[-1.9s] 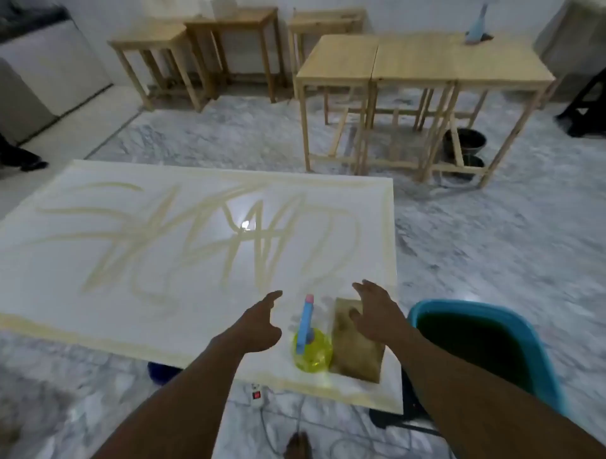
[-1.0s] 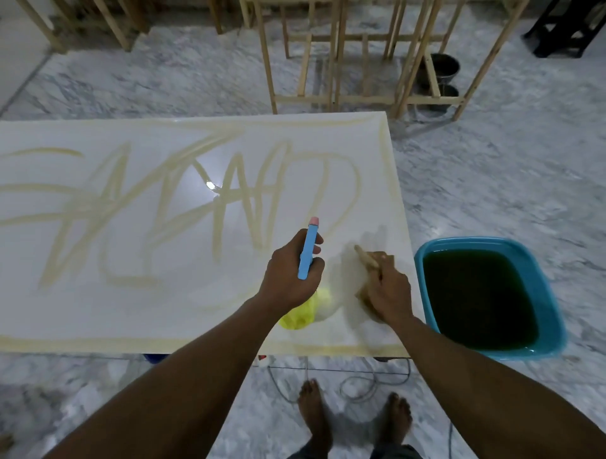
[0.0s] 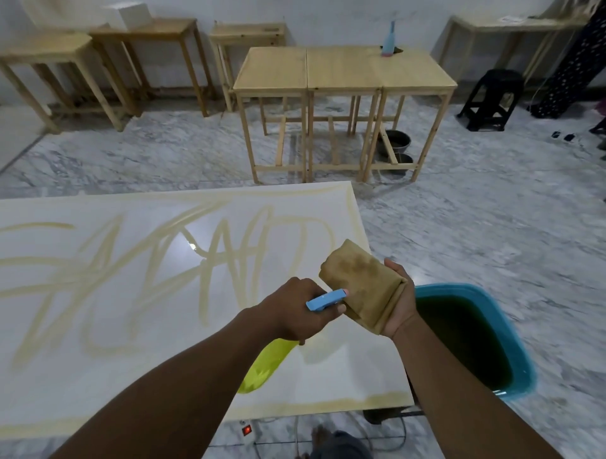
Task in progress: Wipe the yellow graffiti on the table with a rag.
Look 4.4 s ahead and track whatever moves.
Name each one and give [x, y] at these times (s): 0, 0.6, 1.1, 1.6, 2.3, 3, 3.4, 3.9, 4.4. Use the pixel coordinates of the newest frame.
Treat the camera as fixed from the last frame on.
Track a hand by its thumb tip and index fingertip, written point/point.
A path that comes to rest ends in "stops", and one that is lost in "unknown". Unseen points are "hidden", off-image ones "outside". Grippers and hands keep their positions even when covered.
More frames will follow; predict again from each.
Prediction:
yellow spray bottle with blue trigger: [279, 348] [262, 294] [264, 260] [260, 261] [260, 277] [223, 365] [241, 311] [263, 270] [220, 332]
tan rag: [364, 285] [330, 240] [308, 208] [308, 187] [312, 228] [280, 335] [326, 255] [321, 218] [293, 321]
left hand: [341, 302]/[313, 319] [287, 236]/[285, 248] [267, 214]/[268, 226] [263, 215]/[264, 227] [264, 227]/[263, 239] [240, 291]/[238, 301] [257, 249]/[255, 260] [275, 221]/[273, 235] [239, 266]/[238, 275]
right hand: [387, 259]/[353, 265] [336, 232]/[320, 234] [321, 224]/[312, 214] [322, 187]/[310, 184] [322, 246]/[310, 233] [303, 329]/[289, 326] [327, 249]/[328, 247] [324, 235]/[321, 223] [303, 343]/[292, 323]

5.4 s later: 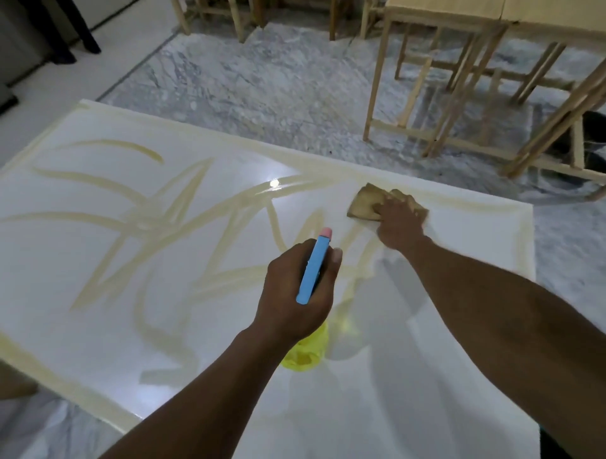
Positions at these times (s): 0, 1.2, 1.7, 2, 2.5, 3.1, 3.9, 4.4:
yellow spray bottle with blue trigger: [307, 329] outside [295, 331] [263, 324] [112, 442] [111, 430] [250, 308] [164, 359]
tan rag: [383, 204] [345, 382] [404, 213] [387, 255] [284, 396] [300, 351] [337, 236] [282, 343]
left hand: [334, 249]/[326, 269] [245, 407]/[246, 404] [336, 257]/[327, 269] [301, 245]/[296, 257] [171, 347]/[172, 355] [163, 341]/[171, 343] [284, 235]/[277, 254] [213, 282]/[207, 299]
right hand: [385, 224]/[378, 208] [367, 385]/[353, 376] [421, 237]/[413, 222] [382, 282]/[378, 265] [280, 437]/[273, 395] [315, 348]/[310, 344] [332, 261]/[329, 246] [278, 398]/[268, 359]

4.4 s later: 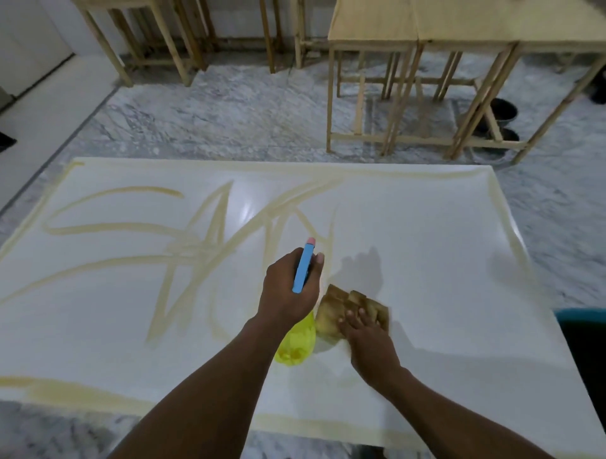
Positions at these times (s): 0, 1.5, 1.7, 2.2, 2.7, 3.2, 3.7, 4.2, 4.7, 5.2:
yellow spray bottle with blue trigger: [297, 324] [291, 286] [289, 294] [279, 352] [223, 447] [263, 444] [249, 457] [214, 398] [241, 237] [221, 249]
tan rag: [350, 313] [332, 185] [342, 203] [344, 297] [321, 365] [408, 303] [336, 387] [320, 308] [315, 160] [317, 191]
left hand: [320, 254]/[313, 272] [308, 224]/[300, 242] [306, 233]/[297, 252] [302, 282]/[296, 295] [262, 362]/[257, 365] [309, 365]/[294, 380] [292, 374]/[281, 386] [254, 315]/[248, 326] [262, 182]/[255, 200] [244, 191]/[235, 210]
right hand: [364, 356]/[342, 330] [346, 196]/[338, 181] [343, 217]/[332, 208] [335, 313]/[323, 293] [339, 385]/[324, 362] [415, 312]/[409, 295] [332, 405]/[332, 380] [320, 310]/[314, 294] [325, 167]/[322, 162] [315, 204]/[310, 190]

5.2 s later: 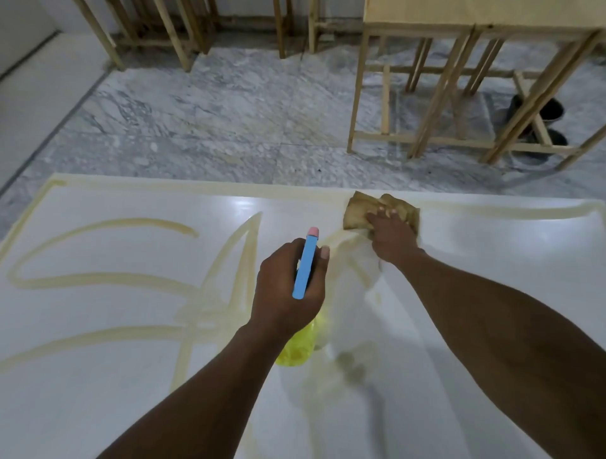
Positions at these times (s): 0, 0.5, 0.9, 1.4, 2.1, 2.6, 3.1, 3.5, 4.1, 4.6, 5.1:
yellow spray bottle with blue trigger: [299, 326] [281, 367] outside outside [252, 305] [209, 390] outside [238, 456] [310, 284] [304, 314] [264, 456]
tan rag: [379, 213] [355, 271] [336, 398] [338, 407] [329, 203] [316, 269] [278, 425] [364, 341] [377, 183] [391, 224] [356, 370]
left hand: [325, 240]/[311, 265] [303, 284]/[295, 305] [269, 439]/[259, 453] [260, 420]/[251, 438] [275, 234]/[264, 256] [237, 304]/[228, 323] outside [285, 361]/[280, 353] [337, 217]/[325, 237] [331, 248]/[322, 264] [302, 368]/[291, 380]
right hand: [377, 230]/[368, 211] [359, 299]/[345, 269] [344, 444]/[320, 393] [347, 398]/[339, 395] [331, 224]/[318, 205] [319, 294]/[307, 272] [291, 454]/[278, 428] [365, 336]/[359, 325] [396, 192]/[389, 187] [370, 237]/[374, 218] [340, 402]/[337, 355]

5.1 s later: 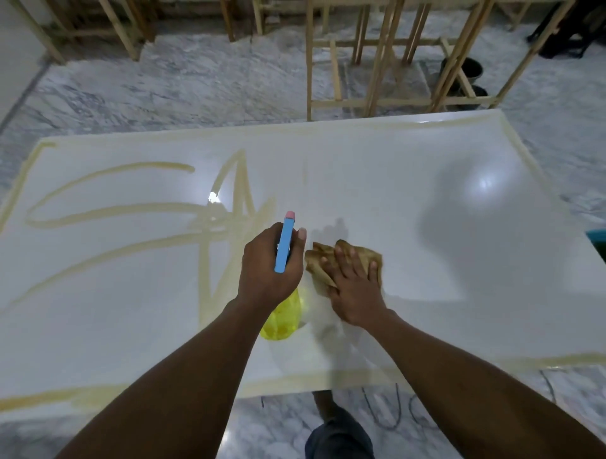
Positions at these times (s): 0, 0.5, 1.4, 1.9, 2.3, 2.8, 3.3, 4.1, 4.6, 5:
yellow spray bottle with blue trigger: [281, 301] [253, 420] [249, 216] [239, 264] [203, 415] [191, 396] [198, 268] [166, 316] [103, 456] [133, 340]
tan rag: [343, 264] [312, 343] [287, 142] [300, 207] [290, 305] [272, 315] [252, 148] [251, 234] [218, 317] [233, 244]
left hand: [302, 230]/[293, 248] [281, 319]/[272, 338] [259, 156]/[255, 177] [254, 194]/[249, 213] [222, 315]/[219, 331] [212, 291]/[212, 304] [210, 196]/[204, 218] [178, 239]/[173, 261] [122, 344]/[122, 366] [143, 248]/[142, 272]
right hand: [333, 287]/[326, 259] [333, 345]/[321, 342] [305, 152]/[294, 146] [303, 230]/[292, 206] [295, 334]/[280, 303] [277, 304]/[262, 309] [261, 151]/[255, 153] [241, 254]/[235, 242] [227, 319]/[223, 318] [240, 240]/[235, 237]

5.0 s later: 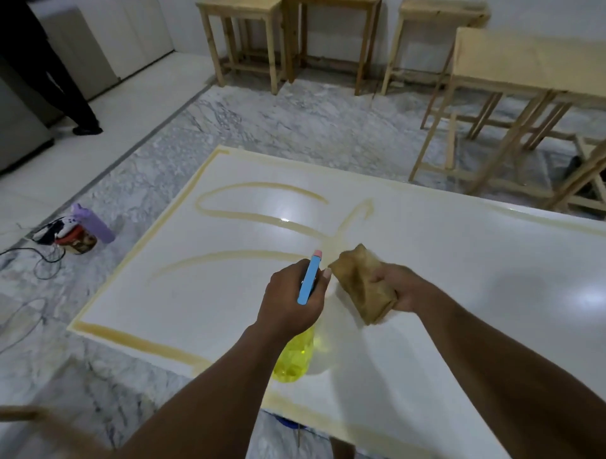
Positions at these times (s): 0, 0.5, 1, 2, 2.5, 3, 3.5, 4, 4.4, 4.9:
yellow spray bottle with blue trigger: [297, 341] [329, 241] [315, 267] [269, 364] [327, 262] [300, 293] outside outside [322, 456] [341, 305]
tan rag: [364, 283] [359, 185] [354, 228] [340, 301] [369, 181] [348, 260] [292, 396] [427, 378] [473, 381] [419, 202]
left hand: [327, 268]/[315, 286] [344, 191]/[337, 206] [330, 214]/[321, 229] [295, 287]/[288, 302] [346, 209]/[336, 225] [320, 235]/[311, 250] [271, 362]/[258, 382] [406, 438]/[381, 458] [392, 392]/[370, 393] [375, 253]/[362, 260]
right hand: [373, 282]/[365, 276] [369, 195]/[356, 188] [346, 251]/[341, 232] [348, 297]/[340, 294] [383, 190]/[372, 185] [347, 286]/[335, 262] [300, 396]/[293, 384] [453, 386]/[430, 364] [481, 372]/[465, 364] [425, 207]/[418, 206]

